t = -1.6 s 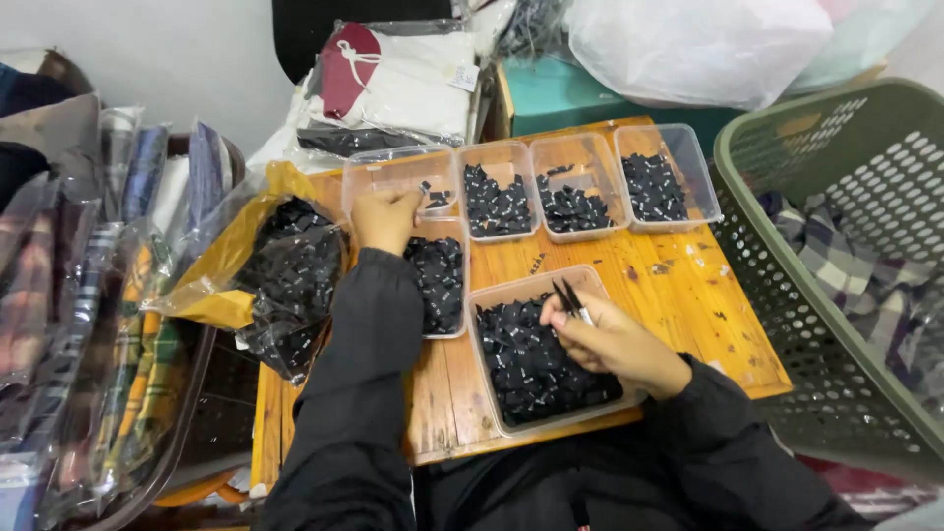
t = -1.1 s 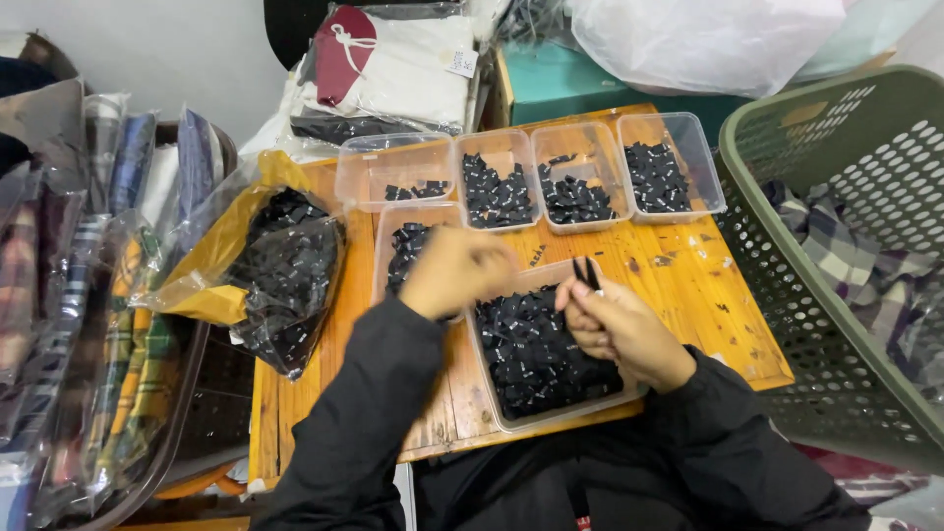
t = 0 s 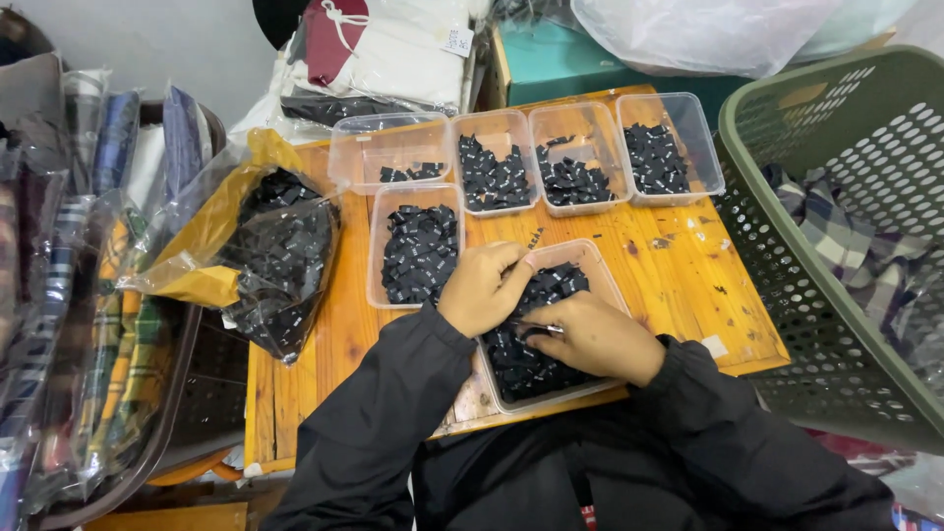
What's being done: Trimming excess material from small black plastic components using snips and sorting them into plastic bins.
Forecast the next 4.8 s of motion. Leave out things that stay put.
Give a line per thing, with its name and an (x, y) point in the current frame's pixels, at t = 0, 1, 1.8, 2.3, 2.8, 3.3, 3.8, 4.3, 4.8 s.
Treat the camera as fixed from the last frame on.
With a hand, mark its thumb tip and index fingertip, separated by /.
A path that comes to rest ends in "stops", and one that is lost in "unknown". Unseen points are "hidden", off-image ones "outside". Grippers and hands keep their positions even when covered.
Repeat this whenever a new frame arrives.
black and white thread snips: (543, 329) (539, 341) (588, 286) (603, 270) (601, 266) (600, 266) (568, 288) stops
left hand: (528, 257)/(534, 267) (529, 257)/(538, 268) (541, 270)/(544, 273) (539, 278)/(540, 277) (544, 284)/(550, 271) (546, 294)/(550, 276) (542, 269)/(546, 257) stops
right hand: (529, 340)/(515, 328) (536, 365)/(520, 338) (542, 296)/(541, 298) (561, 286)/(562, 273) (566, 275)/(568, 271) (564, 278)/(566, 271) (570, 261)/(548, 302) (566, 262)/(556, 306) (566, 263)/(559, 307)

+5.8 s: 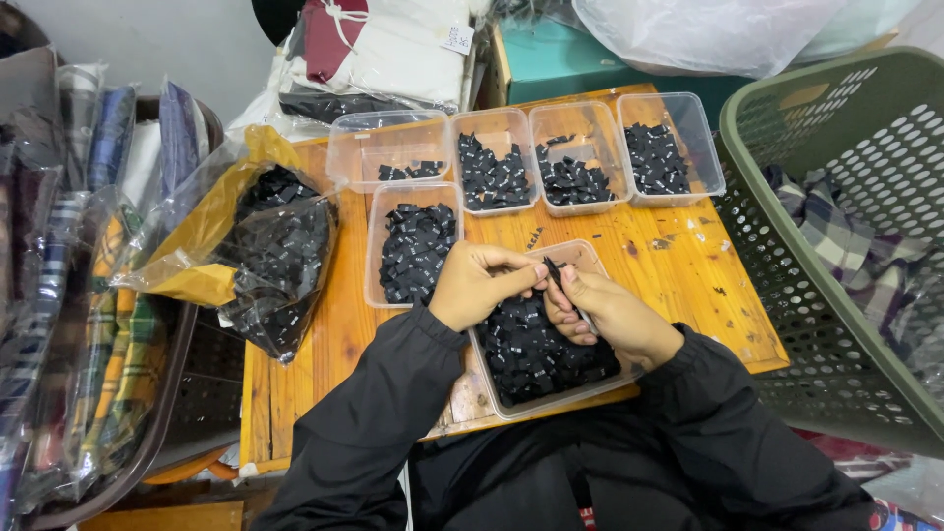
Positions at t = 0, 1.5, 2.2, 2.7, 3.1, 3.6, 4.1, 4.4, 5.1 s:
black and white thread snips: (568, 292) (596, 257) (603, 251) (587, 273) (593, 263) (580, 277) (565, 290) stops
left hand: (542, 273)/(546, 257) (541, 281)/(548, 267) (543, 277)/(550, 271) (545, 282)/(554, 272) (537, 286)/(552, 277) (540, 270)/(548, 268) (535, 276)/(543, 262) (535, 271)/(542, 261) (534, 278)/(542, 270)
right hand: (563, 261)/(562, 309) (566, 268)/(562, 265) (573, 257)/(573, 259) (544, 304)/(557, 278) (562, 275)/(562, 269) (591, 245)/(554, 281) (561, 271)/(554, 301) stops

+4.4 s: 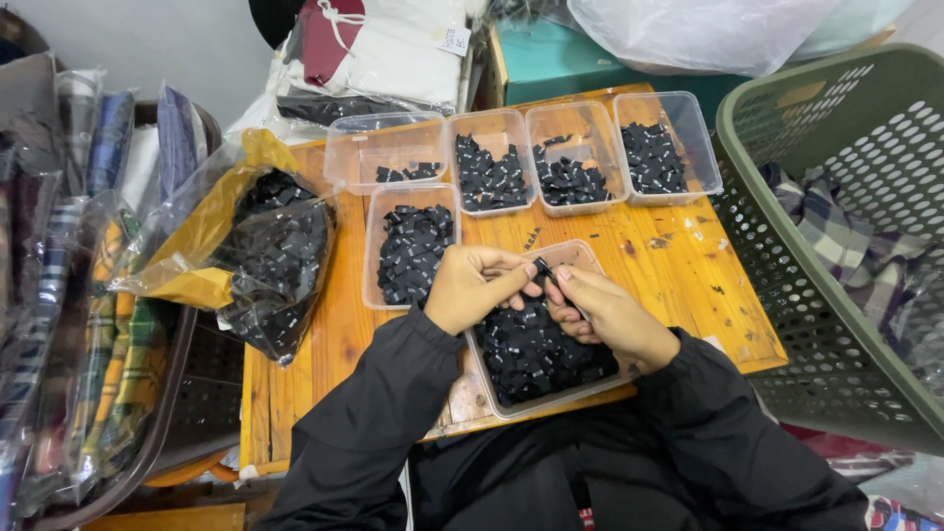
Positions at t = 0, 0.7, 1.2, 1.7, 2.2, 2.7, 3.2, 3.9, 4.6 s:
black and white thread snips: (562, 288) (560, 291) (559, 293) (559, 293) (558, 293) (577, 277) (578, 274) (587, 265) (582, 266)
left hand: (532, 271)/(539, 262) (531, 278)/(539, 271) (531, 280)/(540, 273) (533, 284)/(543, 281) (534, 285)/(544, 279) (539, 284)/(544, 269) (543, 287)/(547, 273) (532, 279)/(533, 269) (532, 275)/(534, 268)
right hand: (559, 268)/(553, 300) (555, 269)/(554, 305) (552, 271)/(557, 305) (553, 269)/(555, 305) (554, 272)/(558, 306) (550, 280)/(550, 283) (539, 295)/(541, 280) (558, 271)/(553, 273) (559, 271)/(555, 274)

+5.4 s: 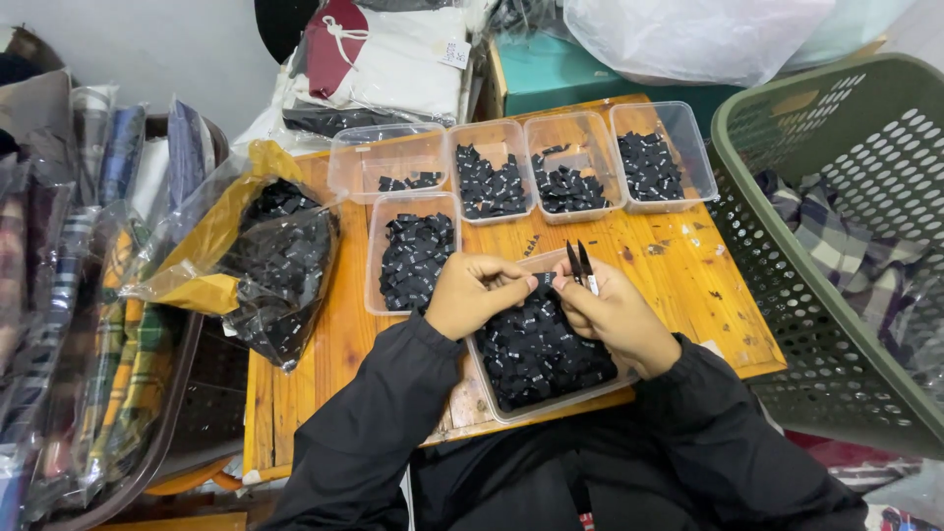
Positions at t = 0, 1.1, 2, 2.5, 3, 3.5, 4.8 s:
black and white thread snips: (584, 271) (563, 285) (572, 278) (573, 278) (575, 276) (560, 299) (571, 286)
left hand: (529, 284)/(535, 273) (507, 277)/(506, 275) (530, 305)/(523, 305) (533, 304)/(522, 305) (533, 296)/(533, 291) (528, 283)/(536, 288) (536, 295)/(540, 284)
right hand: (557, 281)/(554, 278) (540, 299)/(534, 292) (549, 288)/(542, 279) (548, 294)/(544, 289) (548, 281)/(545, 282) (552, 276)/(547, 318) (534, 299)/(539, 296)

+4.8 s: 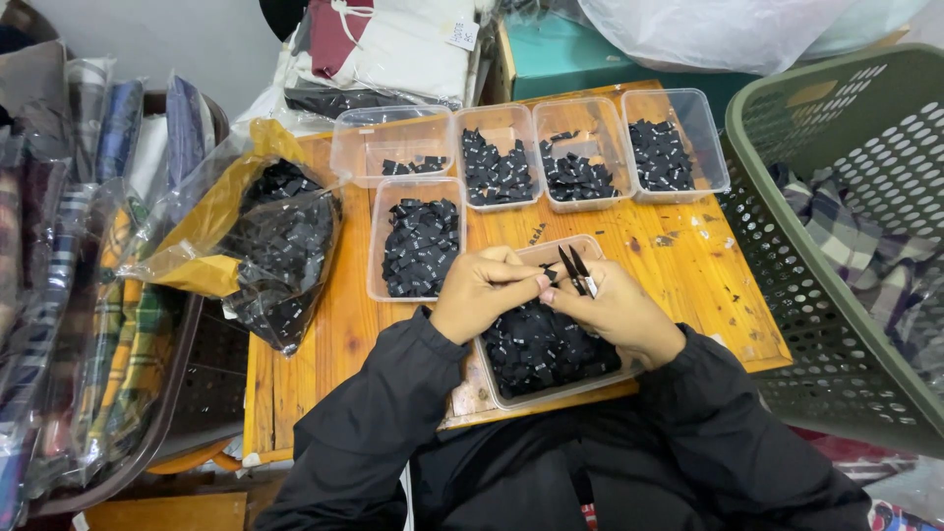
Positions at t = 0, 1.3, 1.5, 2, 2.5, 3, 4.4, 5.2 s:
black and white thread snips: (578, 274) (570, 292) (570, 292) (570, 291) (569, 293) (570, 293) (605, 256) (699, 234)
small black label piece: (550, 274) (544, 274) (544, 274) (543, 275) (544, 276) (545, 277) hidden (651, 222)
left hand: (542, 283)/(547, 272) (534, 278)/(540, 286) (534, 280)/(540, 286) (535, 279)/(538, 287) (536, 283)/(544, 287) (537, 282)/(544, 286) (542, 299)/(541, 297) (530, 326)/(524, 326)
right hand: (540, 286)/(545, 284) (562, 259)/(560, 306) (560, 260)/(562, 305) (560, 260)/(565, 305) (559, 262)/(564, 309) (557, 263)/(566, 307) (574, 260)/(573, 256) (668, 223)/(672, 234)

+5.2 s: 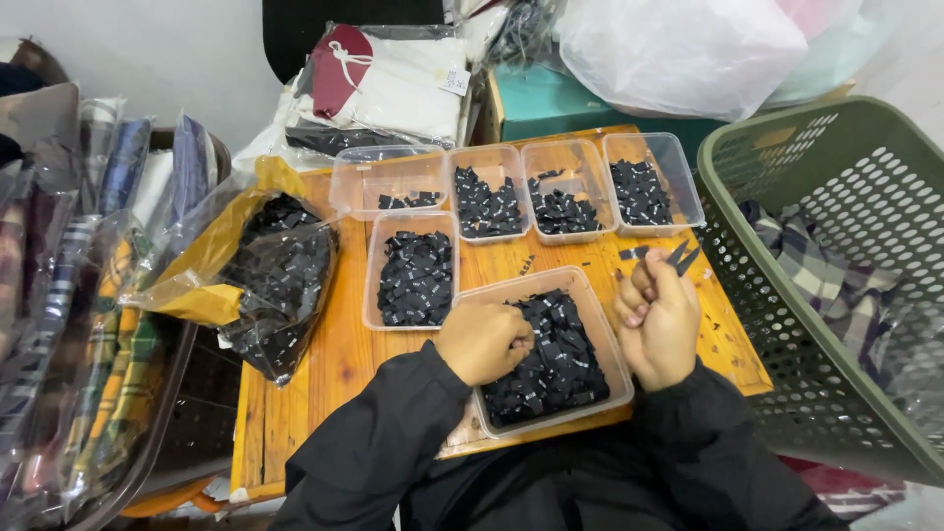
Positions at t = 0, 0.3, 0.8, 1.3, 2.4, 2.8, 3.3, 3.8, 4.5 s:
black and white thread snips: (677, 264) (655, 186) (602, 180) (604, 289) (585, 284) (588, 290) (593, 302) (592, 291) (575, 314)
small black label piece: (633, 254) (612, 190) hidden hidden hidden hidden hidden hidden hidden
small black label piece: hidden hidden hidden hidden hidden (560, 342) (560, 331) (556, 324) (551, 314)
left hand: (522, 354)/(516, 354) (533, 346)/(521, 345) (539, 316)/(544, 307) (543, 317)/(546, 298) (567, 374)/(565, 348) (562, 346)/(561, 338) (561, 340)/(556, 330) (564, 348)/(559, 326) (551, 320)/(556, 318)
right hand: (648, 255)/(652, 264) (622, 187)/(626, 189) (582, 185)/(583, 187) (572, 307)/(567, 301) (563, 296)/(555, 286) (563, 302)/(559, 302) (564, 325)/(565, 323) (567, 307)/(565, 309) (564, 294)/(586, 333)

